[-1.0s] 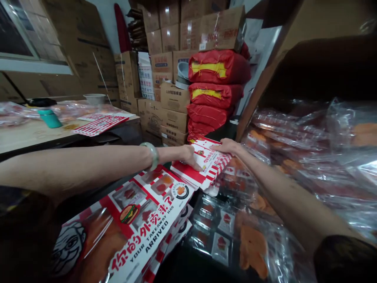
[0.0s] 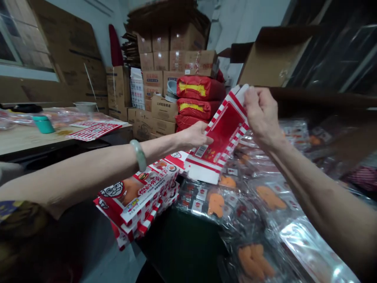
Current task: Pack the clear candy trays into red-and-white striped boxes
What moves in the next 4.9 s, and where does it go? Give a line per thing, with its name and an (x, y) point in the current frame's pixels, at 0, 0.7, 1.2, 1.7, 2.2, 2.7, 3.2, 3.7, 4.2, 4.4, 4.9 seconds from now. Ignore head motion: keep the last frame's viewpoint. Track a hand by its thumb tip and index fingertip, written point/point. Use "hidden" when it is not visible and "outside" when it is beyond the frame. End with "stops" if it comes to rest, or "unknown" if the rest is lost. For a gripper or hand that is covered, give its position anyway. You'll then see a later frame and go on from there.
red-and-white striped box: (221, 135) (266, 238) (246, 276) (241, 237) (223, 221) (218, 211) (215, 229) (221, 237) (223, 234) (216, 238) (206, 245)
left hand: (216, 145)/(220, 143) (239, 224)/(235, 193) (253, 278)/(240, 221) (234, 268)/(205, 222) (227, 248)/(214, 218) (216, 211)/(209, 198) (211, 220)/(207, 208) (210, 254)/(201, 223) (207, 224)/(199, 188) (196, 197)/(204, 198) (189, 201)/(192, 200)
right hand: (248, 90)/(244, 98) (257, 209)/(254, 200) (215, 242)/(239, 260) (224, 263)/outside (229, 217)/(245, 225) (228, 218)/(223, 214) (235, 214)/(230, 202) (242, 231)/(270, 218) (241, 231)/(260, 224) (243, 235)/(253, 223) (244, 224)/(236, 220)

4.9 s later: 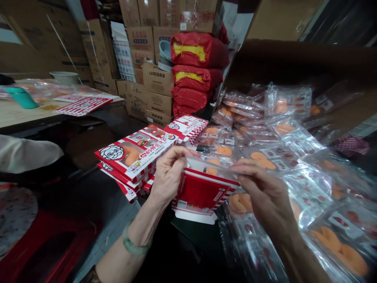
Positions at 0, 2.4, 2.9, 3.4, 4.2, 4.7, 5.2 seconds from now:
red-and-white striped box: (203, 189) hidden hidden (213, 188) (193, 185) (228, 198) (199, 168)

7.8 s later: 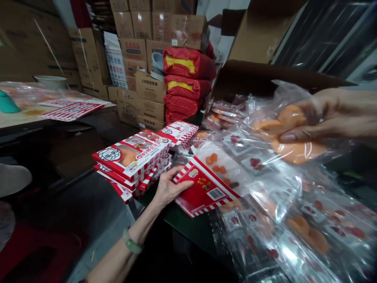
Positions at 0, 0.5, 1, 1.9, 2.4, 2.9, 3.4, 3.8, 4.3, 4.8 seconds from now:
red-and-white striped box: (203, 186) (197, 185) (195, 187) (189, 188) (197, 190) (200, 184) (203, 185) (202, 186) (201, 185) (205, 183)
clear candy tray: (265, 149) (227, 156) (191, 162) hidden hidden hidden hidden hidden (206, 173) (208, 171)
left hand: (192, 182)/(187, 171) (190, 169)/(176, 154) (182, 171)/(169, 156) (183, 174)/(169, 163) (195, 180)/(189, 172) (193, 181)/(181, 168) (191, 179)/(188, 165) (190, 166)/(188, 169) (183, 162)/(185, 167) (186, 164)/(190, 168)

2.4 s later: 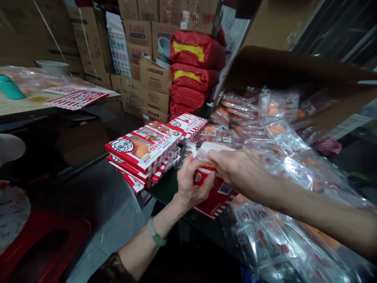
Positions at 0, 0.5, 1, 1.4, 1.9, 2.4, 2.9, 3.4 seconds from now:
red-and-white striped box: (213, 185) (216, 179) (220, 180) stops
left hand: (211, 175)/(206, 166) (208, 176)/(197, 162) (206, 173)/(204, 160) (206, 161)/(204, 163) (200, 156)/(201, 161) (203, 158)/(206, 163) (207, 162)/(205, 158) (219, 158)/(217, 157)
right hand: (216, 165)/(214, 166) (205, 175)/(207, 174) (205, 177)/(205, 182) (245, 183)/(242, 181) (251, 190)/(272, 180) (246, 178)/(244, 170) (253, 180)/(244, 171) (242, 171)/(237, 166)

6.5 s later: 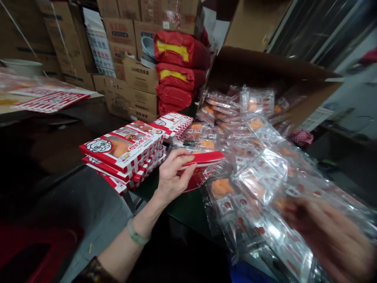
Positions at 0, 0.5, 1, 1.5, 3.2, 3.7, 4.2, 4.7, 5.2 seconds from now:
red-and-white striped box: (200, 169) (196, 167) (193, 172) (202, 171) (121, 135) stops
red-and-white striped box: (172, 123) (172, 123) (172, 123) (172, 123) (172, 123) (189, 100) (217, 159) (190, 173) (188, 184)
left hand: (194, 164)/(195, 160) (195, 172)/(199, 168) (182, 181)/(179, 177) (130, 210)/(136, 189) (112, 119)/(105, 114) (139, 151)/(145, 130) (188, 162)/(191, 163) (196, 160)/(187, 167) (197, 168)/(182, 173)
right hand: (271, 187)/(267, 190) (201, 158)/(201, 180) (218, 174)/(202, 186) (215, 169)/(211, 159) (172, 130)/(172, 134) (193, 111)/(191, 117) (249, 151)/(234, 175) (198, 162)/(203, 156) (198, 175)/(203, 176)

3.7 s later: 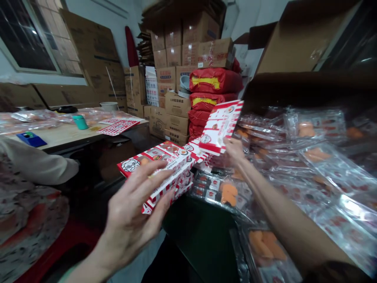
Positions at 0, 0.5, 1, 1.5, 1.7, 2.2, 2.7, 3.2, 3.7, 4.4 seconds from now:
red-and-white striped box: (220, 127) (261, 220) (222, 228) (219, 244) (228, 229) (219, 245) (226, 205) (228, 207) (222, 203) (218, 204)
left hand: (169, 190)/(176, 172) (219, 208)/(223, 208) (230, 210)/(218, 213) (231, 220)/(211, 219) (235, 224)/(224, 195) (208, 275)/(225, 242) (228, 215)/(225, 193) (214, 201)/(217, 188) (220, 190)/(203, 169) (220, 180)/(211, 172)
right hand: (223, 138)/(222, 144) (317, 215)/(291, 246) (231, 208)/(239, 202) (231, 228)/(239, 229) (235, 240)/(232, 240) (223, 240)/(218, 255) (245, 211)/(251, 210) (232, 214)/(235, 206) (231, 194)/(239, 194) (230, 198)/(229, 190)

